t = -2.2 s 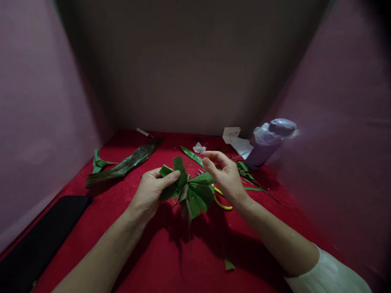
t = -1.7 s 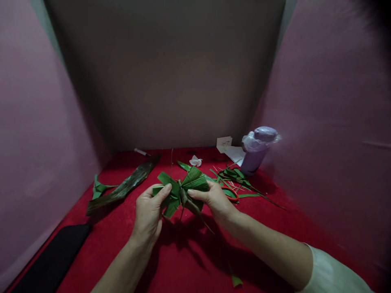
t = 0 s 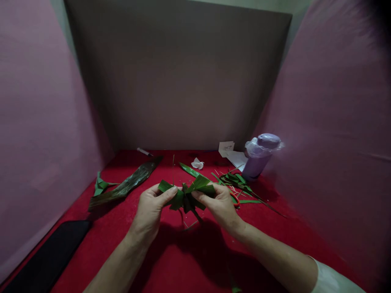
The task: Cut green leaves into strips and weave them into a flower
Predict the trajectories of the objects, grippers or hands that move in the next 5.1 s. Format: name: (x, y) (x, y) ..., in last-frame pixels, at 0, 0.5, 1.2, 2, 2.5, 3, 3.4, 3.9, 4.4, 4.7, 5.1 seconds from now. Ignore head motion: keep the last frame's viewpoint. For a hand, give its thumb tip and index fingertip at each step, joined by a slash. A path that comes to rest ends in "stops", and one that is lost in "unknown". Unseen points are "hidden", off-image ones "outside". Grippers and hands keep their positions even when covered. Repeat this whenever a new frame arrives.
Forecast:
woven green leaf flower: (186, 195) (185, 196) (186, 196) (181, 193) (185, 198) (185, 201) (185, 204) (185, 204) (185, 204) (172, 186) (185, 190)
scissors with red and yellow handles: (233, 199) (233, 199) (233, 199) (219, 205) (219, 194) (222, 225) (207, 215) (206, 211) (218, 200) (217, 202) (235, 211)
left hand: (178, 187)/(180, 187) (179, 189)/(179, 189) (178, 188)/(178, 185) (172, 185)/(167, 186) (176, 188)/(174, 188) (178, 190)/(176, 190) (180, 192)/(178, 193) (181, 192)/(179, 193) (180, 191)/(177, 192) (160, 179)/(158, 178) (175, 181)/(171, 180)
right hand: (193, 192)/(195, 196) (192, 191)/(194, 194) (194, 190)/(195, 192) (224, 208)/(222, 203) (223, 198)/(219, 187) (212, 234)/(209, 205) (198, 224)/(194, 204) (198, 221)/(193, 206) (212, 200)/(208, 182) (224, 207)/(217, 199) (202, 188)/(197, 189)

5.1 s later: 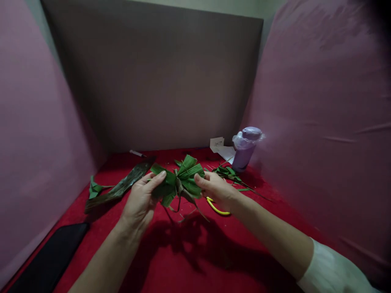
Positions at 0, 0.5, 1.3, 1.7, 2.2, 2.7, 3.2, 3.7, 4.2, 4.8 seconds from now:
woven green leaf flower: (178, 181) (188, 171) (193, 172) (184, 183) (184, 186) (184, 188) (178, 197) (176, 196) (174, 195) (178, 199)
left hand: (168, 174)/(165, 174) (180, 198)/(179, 196) (185, 194)/(183, 191) (176, 188)/(173, 185) (178, 197)/(175, 189) (171, 190)/(170, 192) (171, 194)/(161, 185) (169, 190)/(167, 187) (173, 197)/(170, 189) (175, 198)/(174, 191)
right hand: (193, 178)/(189, 181) (195, 171)/(196, 170) (199, 173)/(199, 171) (191, 188)/(192, 185) (191, 187)/(191, 188) (190, 187)/(190, 186) (192, 189)/(191, 180) (193, 186)/(193, 178) (185, 197)/(189, 187) (186, 196)/(186, 199)

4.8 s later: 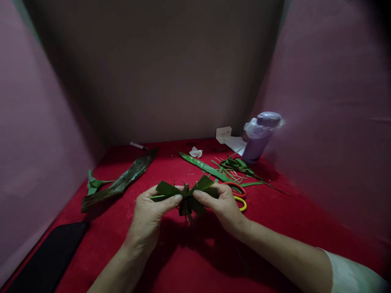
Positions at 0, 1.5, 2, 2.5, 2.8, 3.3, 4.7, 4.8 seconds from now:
woven green leaf flower: (186, 197) (188, 199) (188, 200) (189, 198) (184, 194) (185, 196) (179, 187) (180, 187)
left hand: (183, 196)/(181, 187) (185, 195)/(182, 189) (182, 191)/(180, 193) (187, 196)/(186, 186) (183, 193)/(180, 186) (184, 194)/(180, 186) (176, 187)/(174, 185) (177, 188)/(174, 185)
right hand: (196, 193)/(195, 197) (195, 191)/(197, 188) (195, 190)/(197, 189) (197, 185)/(198, 184) (204, 185)/(204, 184) (195, 199)/(191, 197) (193, 205)/(191, 191) (193, 204)/(192, 192)

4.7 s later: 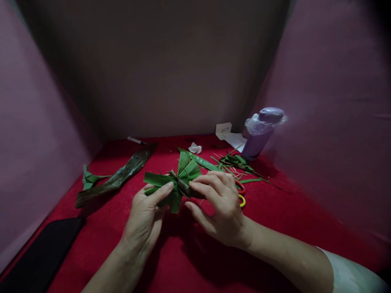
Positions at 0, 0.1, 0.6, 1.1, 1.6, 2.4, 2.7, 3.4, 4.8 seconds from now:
woven green leaf flower: (178, 183) (179, 183) (184, 185) (188, 187) (184, 185) (167, 175) (167, 175) (167, 175) (186, 170)
left hand: (175, 183)/(173, 181) (176, 184)/(173, 181) (181, 187)/(177, 180) (186, 190)/(181, 182) (182, 187)/(177, 181) (159, 179)/(152, 176) (158, 179)/(153, 176) (157, 180)/(153, 176) (151, 176)/(147, 177)
right hand: (193, 202)/(191, 187) (192, 201)/(191, 188) (195, 197)/(197, 192) (196, 196)/(198, 194) (194, 198)/(196, 190) (198, 199)/(198, 195) (199, 199)/(197, 198) (198, 197)/(198, 196) (204, 175)/(201, 173)

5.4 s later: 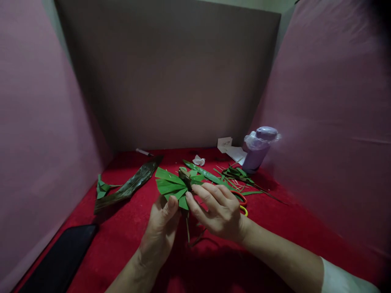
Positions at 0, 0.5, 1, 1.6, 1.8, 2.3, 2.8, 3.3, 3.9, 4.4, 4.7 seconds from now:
woven green leaf flower: (182, 186) (187, 185) (175, 188) (175, 187) (174, 185) (168, 183) (164, 182) (173, 189) (174, 189) (179, 190) (179, 188)
wooden toothpick: hidden hidden hidden hidden hidden hidden hidden hidden (244, 173) (199, 184) (189, 188)
left hand: (175, 192)/(178, 176) (166, 184)/(182, 181) (181, 194)/(177, 188) (175, 197)/(175, 190) (172, 193)/(174, 186) (165, 188)/(166, 180) (161, 190)/(160, 178) (170, 196)/(171, 187) (172, 195)/(174, 188) (176, 194)/(177, 187) (177, 194)/(176, 186)
right hand: (197, 202)/(188, 198) (199, 195)/(192, 190) (195, 204)/(185, 197) (239, 198)/(232, 195) (238, 198)/(234, 199) (212, 207)/(214, 211) (234, 194)/(235, 197) (243, 187)/(242, 187) (251, 179)/(248, 182) (213, 194)/(205, 196) (201, 198)/(193, 200)

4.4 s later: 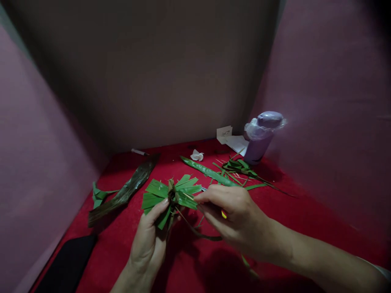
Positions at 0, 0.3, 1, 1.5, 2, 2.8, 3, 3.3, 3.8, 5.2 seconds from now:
woven green leaf flower: (172, 198) (171, 197) (172, 195) (169, 196) (169, 198) (171, 196) (180, 193) (184, 207) (194, 213) (186, 222)
wooden toothpick: (189, 196) (179, 200) (179, 198) (181, 198) (183, 199) hidden hidden hidden hidden hidden
left hand: (169, 203)/(169, 195) (169, 203)/(167, 195) (174, 203)/(171, 191) (169, 208)/(162, 190) (172, 210)/(169, 196) (153, 219)/(167, 193) (160, 224)/(168, 193) (175, 225)/(171, 201) (177, 231)/(166, 210) (174, 218)/(174, 214)
right hand: (205, 206)/(196, 210) (192, 212)/(183, 214) (189, 208)/(181, 207) (191, 207)/(183, 203) (191, 209)/(183, 203) (194, 203)/(188, 199) (193, 201)/(189, 203) (188, 204)/(190, 205) (191, 205)/(192, 208) (191, 217)/(187, 213)

